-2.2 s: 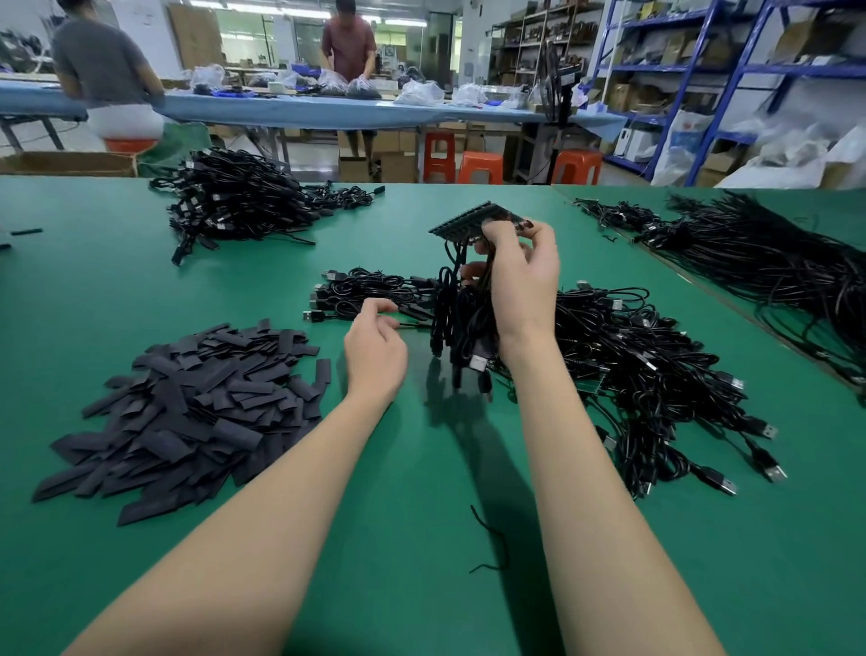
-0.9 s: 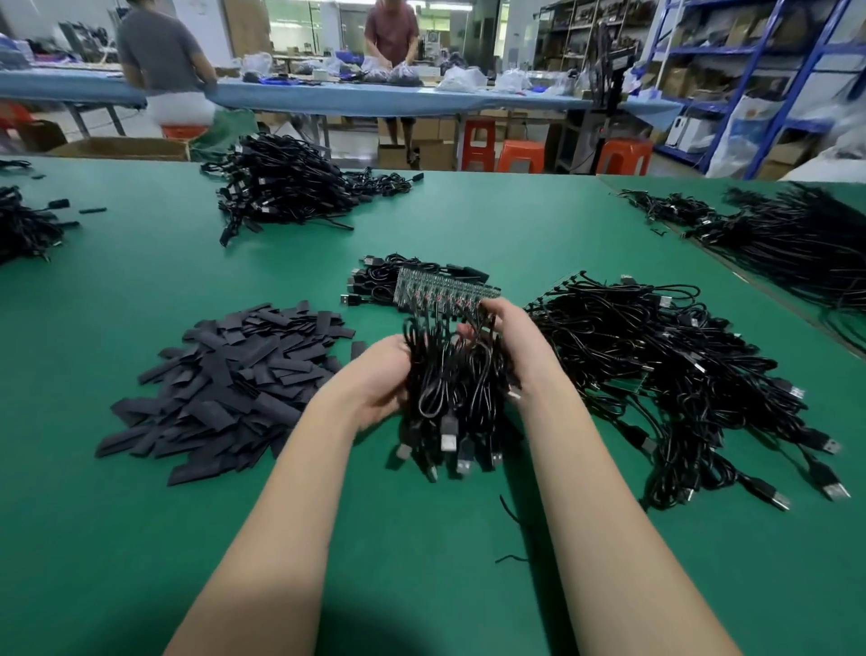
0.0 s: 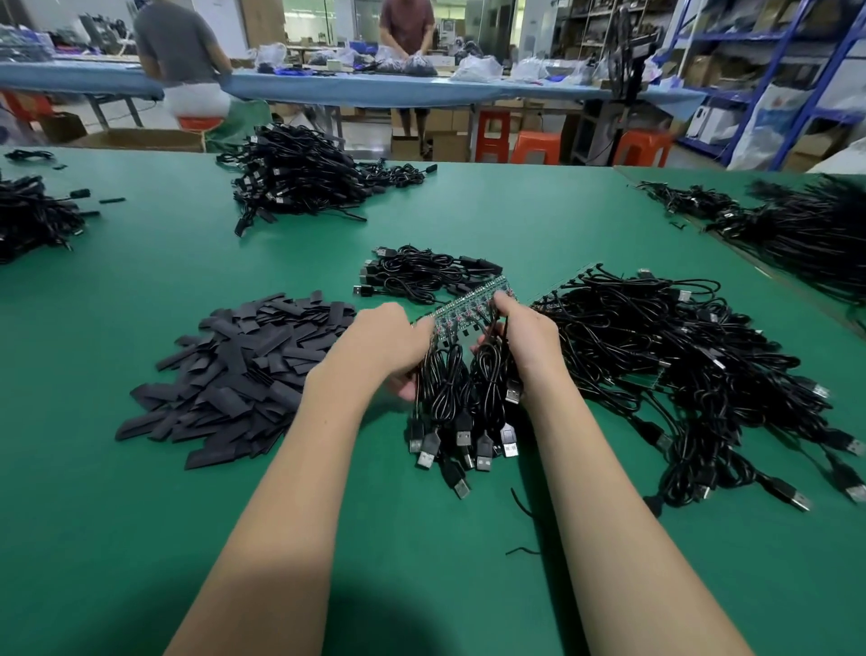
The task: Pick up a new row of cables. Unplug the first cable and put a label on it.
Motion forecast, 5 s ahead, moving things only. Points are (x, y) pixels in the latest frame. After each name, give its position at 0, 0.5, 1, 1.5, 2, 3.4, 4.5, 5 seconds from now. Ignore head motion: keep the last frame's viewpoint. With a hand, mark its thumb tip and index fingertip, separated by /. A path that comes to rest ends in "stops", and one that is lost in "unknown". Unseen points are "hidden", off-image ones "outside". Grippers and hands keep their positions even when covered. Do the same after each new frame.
row of black USB cables on a circuit board strip: (463, 379) (451, 379) (445, 404) (448, 410) (450, 414) (413, 438) stops
coiled black USB cable with small circuit board: hidden hidden hidden (484, 395) (496, 409) (483, 387) hidden hidden
left hand: (428, 316)/(401, 345) (423, 247)/(416, 270) (416, 224)/(418, 298) (423, 225)/(425, 300) (433, 228)/(449, 304) (465, 278)/(478, 281) unknown
right hand: (488, 296)/(487, 317) (470, 284)/(468, 301) (453, 281)/(451, 296) (454, 299)/(450, 301) (469, 304)/(466, 300) (480, 263)/(480, 267) (345, 362)/(338, 349) (351, 332)/(341, 320)

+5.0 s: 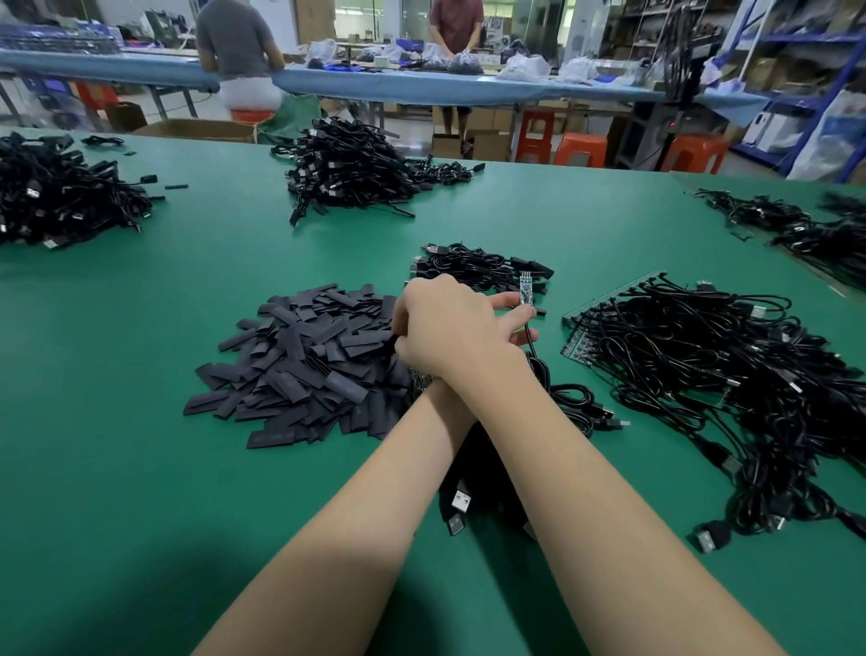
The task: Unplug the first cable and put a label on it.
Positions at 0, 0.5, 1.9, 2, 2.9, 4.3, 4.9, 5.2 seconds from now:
flat dark gray label sleeve: hidden (504, 260) (554, 263) (558, 262) (553, 277) (564, 294) stops
right hand: (410, 327)/(399, 314) (508, 264)/(517, 266) (565, 263)/(568, 254) (566, 260)/(569, 250) (554, 277)/(545, 268) (561, 294)/(547, 293) (563, 299)/(546, 290) (566, 300)/(551, 298)

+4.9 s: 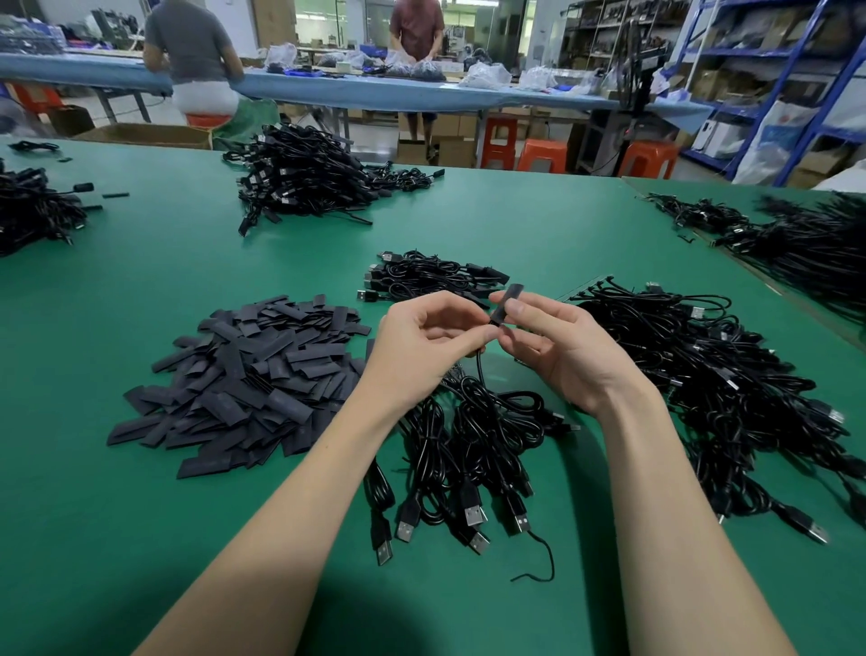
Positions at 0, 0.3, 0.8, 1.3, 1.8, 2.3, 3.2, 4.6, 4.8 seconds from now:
left hand: (496, 335)/(487, 324) (495, 333)/(490, 323) (493, 334)/(488, 328) (490, 336)/(489, 329) (488, 335)/(486, 328) (489, 331)/(479, 318) (483, 329)/(480, 320) (475, 331)/(484, 330) (479, 324)/(484, 320)
right hand: (506, 306)/(491, 298) (508, 308)/(495, 306) (510, 317)/(498, 307) (509, 312)/(500, 313) (505, 312)/(494, 313) (496, 299)/(485, 285) (490, 291)/(495, 271) (498, 312)/(483, 302) (485, 304)/(493, 286)

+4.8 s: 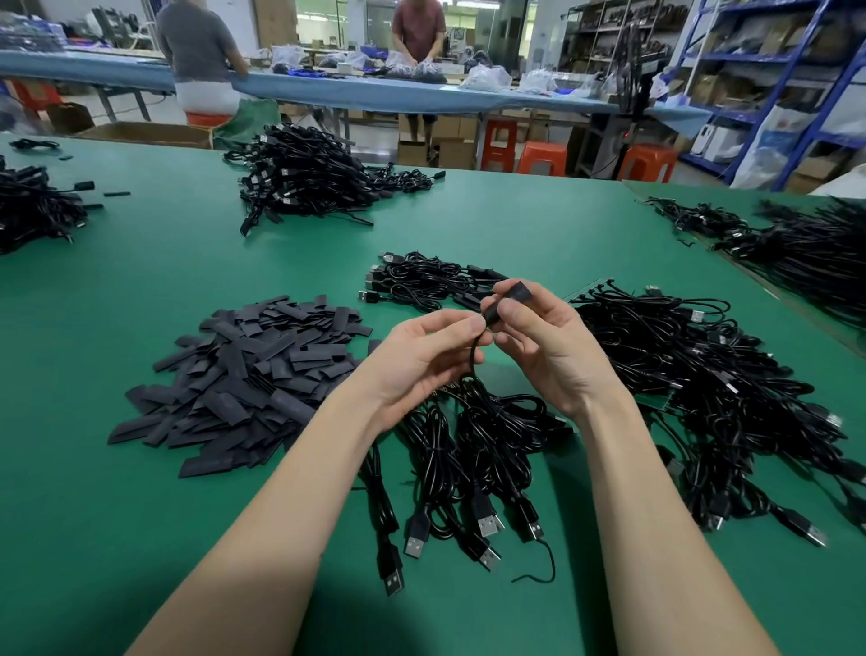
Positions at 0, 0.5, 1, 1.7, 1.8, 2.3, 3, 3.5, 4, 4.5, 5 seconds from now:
right hand: (489, 307)/(496, 289) (511, 297)/(503, 298) (502, 311)/(497, 308) (512, 293)/(510, 284) (512, 293)/(508, 285) (510, 308)/(507, 293) (518, 313)/(515, 291) (510, 316)/(504, 299) (509, 312)/(504, 296) (509, 308)/(509, 291) (500, 315)/(510, 297)

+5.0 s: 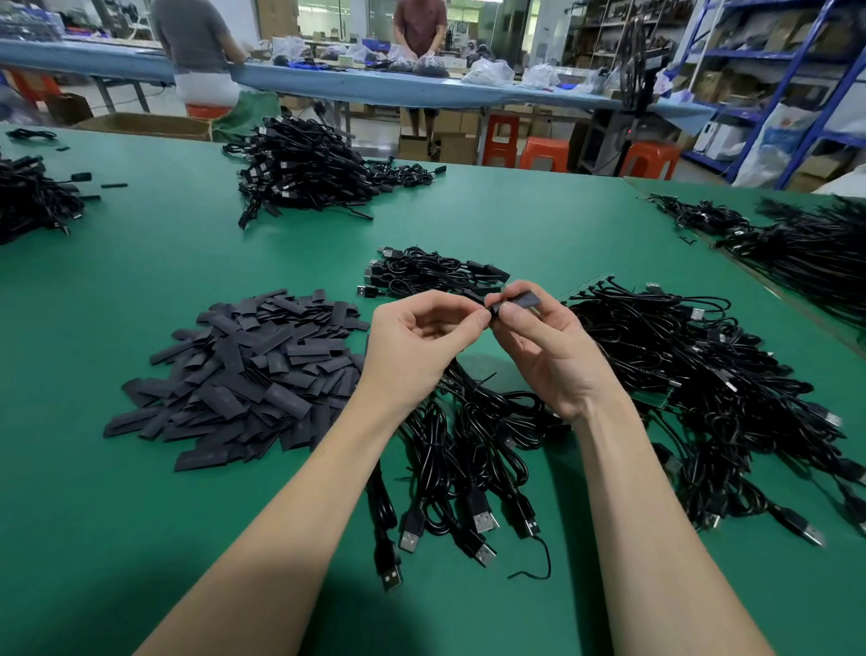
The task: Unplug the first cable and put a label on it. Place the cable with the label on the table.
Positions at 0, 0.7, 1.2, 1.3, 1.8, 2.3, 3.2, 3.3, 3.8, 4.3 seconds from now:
coiled black USB cable with small circuit board: (480, 407) (476, 406) (476, 406) (477, 406) (482, 408) (485, 414) (487, 417) (489, 417) (470, 340) (425, 281)
flat dark gray label sleeve: (516, 303) (512, 308) (504, 298) (501, 298) (492, 295) (493, 300) (490, 305) (490, 303) (431, 270) (446, 271)
left hand: (484, 320)/(483, 314) (481, 323)/(480, 317) (483, 325)/(479, 313) (481, 321)/(479, 316) (476, 323)/(486, 327) (476, 330)/(486, 337) (476, 334)/(487, 339) (477, 331)/(490, 335) (436, 284)/(438, 286) (464, 331)/(464, 346)
right hand: (499, 310)/(509, 292) (495, 319)/(496, 306) (484, 295)/(483, 297) (495, 290)/(489, 290) (488, 292)/(487, 293) (499, 299)/(496, 267) (496, 298)/(492, 271) (499, 296)/(493, 266) (462, 329)/(461, 318) (435, 252)/(437, 265)

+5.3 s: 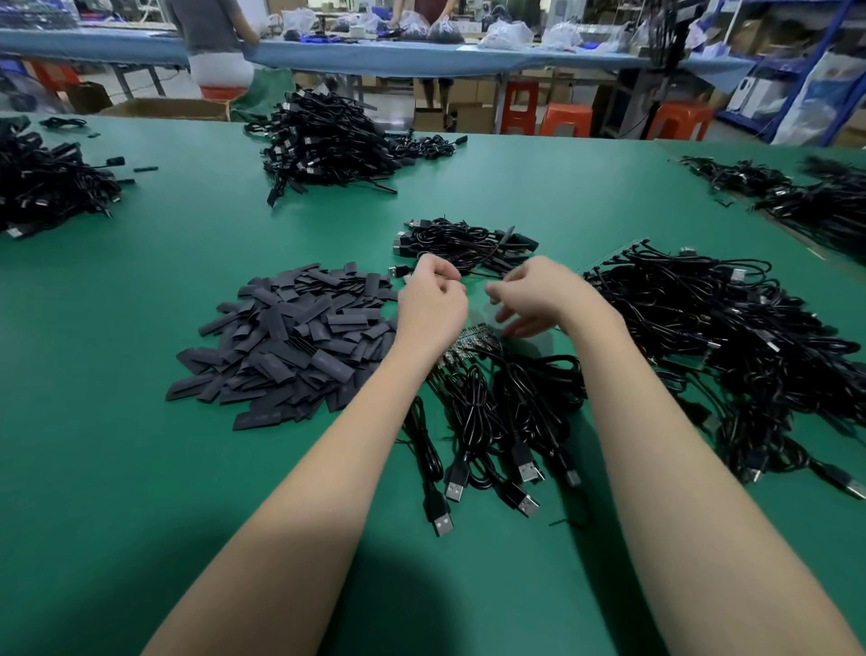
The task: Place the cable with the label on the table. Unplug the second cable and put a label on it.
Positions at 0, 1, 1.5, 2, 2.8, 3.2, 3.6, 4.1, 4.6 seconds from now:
row of black USB cables on a circuit board strip: (479, 403) (482, 406) (492, 407) (495, 411) (479, 409) (481, 412) stops
coiled black USB cable with small circuit board: hidden (525, 409) (536, 414) (539, 414) (548, 378) (558, 362) (551, 368) (525, 340) (527, 371)
left hand: (440, 286)/(455, 279) (481, 246)/(464, 310) (492, 239)/(485, 309) (487, 235)/(480, 307) (492, 252)/(499, 307) (517, 300)/(499, 319) (539, 273)/(519, 336) (507, 243)/(488, 297) (550, 272)/(537, 267)
right hand: (491, 288)/(492, 304) (498, 315)/(491, 312) (512, 304)/(506, 299) (513, 303)/(508, 297) (539, 267)/(529, 262) (553, 228)/(569, 223) (551, 271)/(561, 270) (579, 263)/(589, 262) (554, 214)/(561, 211)

